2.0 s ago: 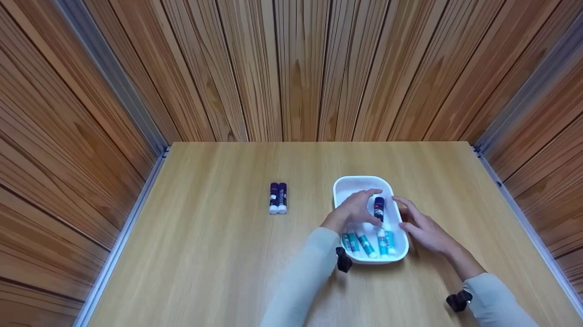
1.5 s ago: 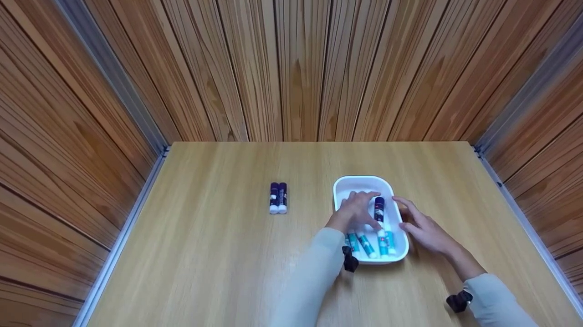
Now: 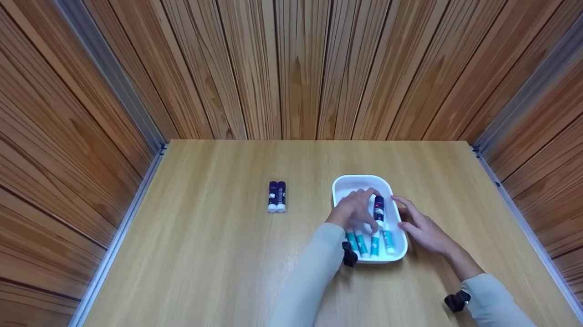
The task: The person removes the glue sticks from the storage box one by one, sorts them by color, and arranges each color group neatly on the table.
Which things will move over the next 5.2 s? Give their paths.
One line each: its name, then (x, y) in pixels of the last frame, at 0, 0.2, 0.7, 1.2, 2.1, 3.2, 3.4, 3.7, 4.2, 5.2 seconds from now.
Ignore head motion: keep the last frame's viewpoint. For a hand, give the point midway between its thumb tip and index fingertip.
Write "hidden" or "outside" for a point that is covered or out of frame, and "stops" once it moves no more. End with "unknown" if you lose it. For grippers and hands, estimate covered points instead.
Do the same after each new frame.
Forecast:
purple glue stick: (379, 210) (380, 207) (380, 209) (378, 207) (375, 200) (343, 187) (338, 185) (328, 184) (311, 181) (267, 187)
left hand: (385, 212) (385, 209) (386, 212) (385, 208) (382, 200) (350, 186) (344, 185) (334, 183) (318, 181) (272, 187)

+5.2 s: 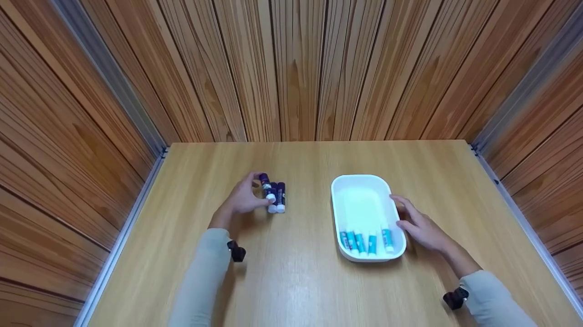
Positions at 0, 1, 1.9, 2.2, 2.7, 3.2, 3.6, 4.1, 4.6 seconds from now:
left hand: (272, 188) (271, 197) (271, 196) (271, 196) (275, 193) (276, 187) (284, 188) (301, 189) (326, 193)

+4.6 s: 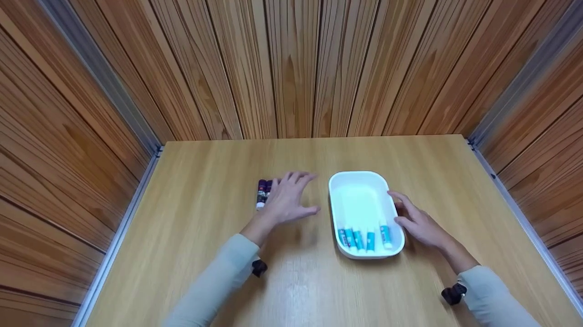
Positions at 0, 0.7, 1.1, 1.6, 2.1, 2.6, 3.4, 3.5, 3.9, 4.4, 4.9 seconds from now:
left hand: (324, 191) (360, 199) (372, 208) (378, 227) (377, 235) (381, 235) (379, 239) (378, 239) (379, 236) (376, 239) (384, 235)

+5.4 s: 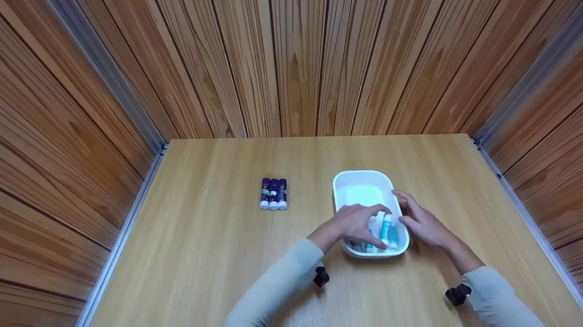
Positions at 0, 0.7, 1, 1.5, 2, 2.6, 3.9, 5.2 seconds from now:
teal and white glue stick: (386, 229) (375, 217) (365, 219) (343, 223) (310, 227) (289, 234) stops
left hand: (394, 230) (382, 218) (373, 219) (350, 222) (318, 226) (296, 234) (293, 231) (358, 225)

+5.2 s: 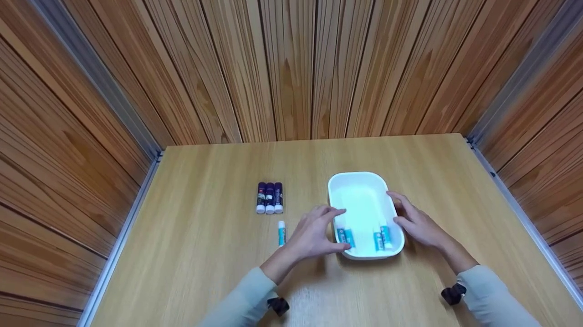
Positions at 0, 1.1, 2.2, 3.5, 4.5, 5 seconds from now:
teal and white glue stick: (386, 234) (386, 234) (386, 233) (384, 231) (376, 221) (366, 220)
left hand: (353, 227) (388, 235) (393, 234) (392, 233) (383, 222) (373, 221)

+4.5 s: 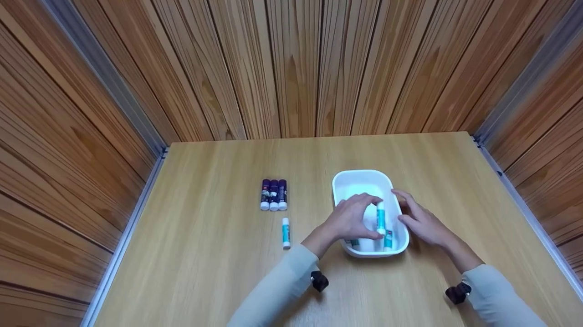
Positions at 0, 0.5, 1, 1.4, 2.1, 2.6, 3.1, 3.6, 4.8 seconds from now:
teal and white glue stick: (381, 219) (371, 218) (351, 224) (324, 224) (284, 227) (273, 229) (276, 231) (277, 232) (277, 224)
left hand: (388, 220) (377, 219) (358, 223) (331, 224) (292, 226) (280, 228) (282, 231) (284, 231) (340, 220)

